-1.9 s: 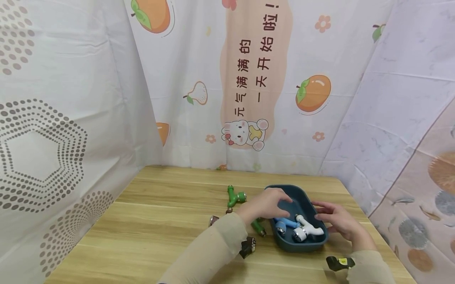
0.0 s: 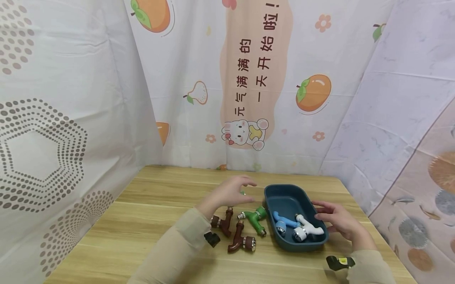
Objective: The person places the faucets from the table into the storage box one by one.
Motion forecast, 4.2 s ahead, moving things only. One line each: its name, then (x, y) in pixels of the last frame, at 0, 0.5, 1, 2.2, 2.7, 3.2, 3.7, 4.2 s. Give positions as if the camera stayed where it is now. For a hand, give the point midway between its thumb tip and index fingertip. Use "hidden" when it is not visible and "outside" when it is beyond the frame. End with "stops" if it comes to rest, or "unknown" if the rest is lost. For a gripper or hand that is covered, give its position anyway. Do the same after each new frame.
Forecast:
left hand: (256, 195) (244, 193) (236, 196) (220, 212) (218, 220) (217, 225) stops

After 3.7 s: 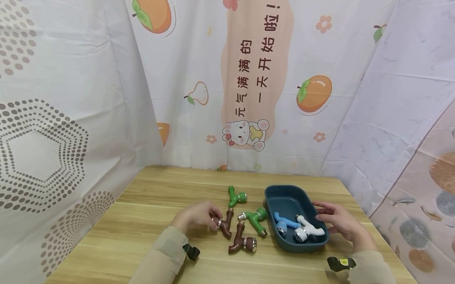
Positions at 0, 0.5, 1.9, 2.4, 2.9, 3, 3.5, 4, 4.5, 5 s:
brown faucet: (225, 225) (225, 225) (223, 212) (222, 205) (223, 203) (223, 203) (225, 201) (228, 197) (235, 194) (241, 191)
left hand: (217, 228) (216, 228) (216, 217) (216, 210) (216, 207) (217, 206) (219, 203) (222, 200) (230, 197) (236, 194)

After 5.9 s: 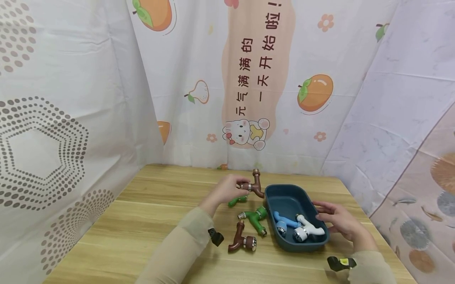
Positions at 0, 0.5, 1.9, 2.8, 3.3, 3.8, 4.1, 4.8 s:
brown faucet: (254, 187) (262, 187) (284, 194) (294, 204) (295, 211) stops
left hand: (249, 189) (257, 189) (280, 198) (290, 206) (294, 205) (294, 205) (294, 205) (284, 203)

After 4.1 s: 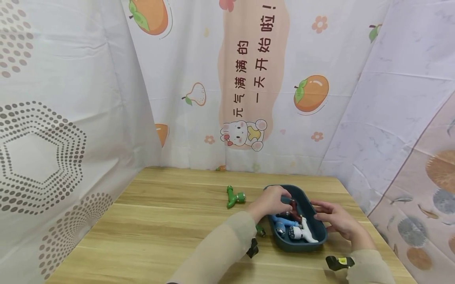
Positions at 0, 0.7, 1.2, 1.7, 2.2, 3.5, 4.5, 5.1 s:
left hand: (292, 205) (281, 203) (268, 202) (258, 197) (249, 198) (239, 222) (241, 237) (238, 239)

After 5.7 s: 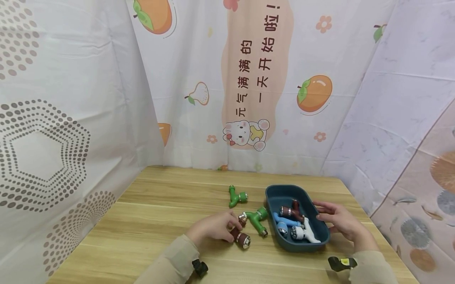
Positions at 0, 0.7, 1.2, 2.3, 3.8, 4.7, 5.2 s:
brown faucet: (238, 234) (238, 234) (238, 234) (236, 216) (236, 208) (242, 197) (249, 194)
left hand: (236, 240) (237, 241) (235, 242) (234, 223) (233, 213) (240, 203) (248, 198)

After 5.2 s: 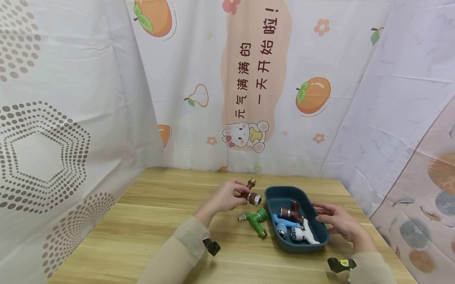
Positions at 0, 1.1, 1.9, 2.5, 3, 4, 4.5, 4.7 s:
brown faucet: (248, 195) (263, 187) (275, 189) (281, 196) (287, 203) (282, 203) stops
left hand: (247, 199) (262, 190) (273, 192) (280, 199) (282, 200) (278, 195) (273, 189) (269, 185)

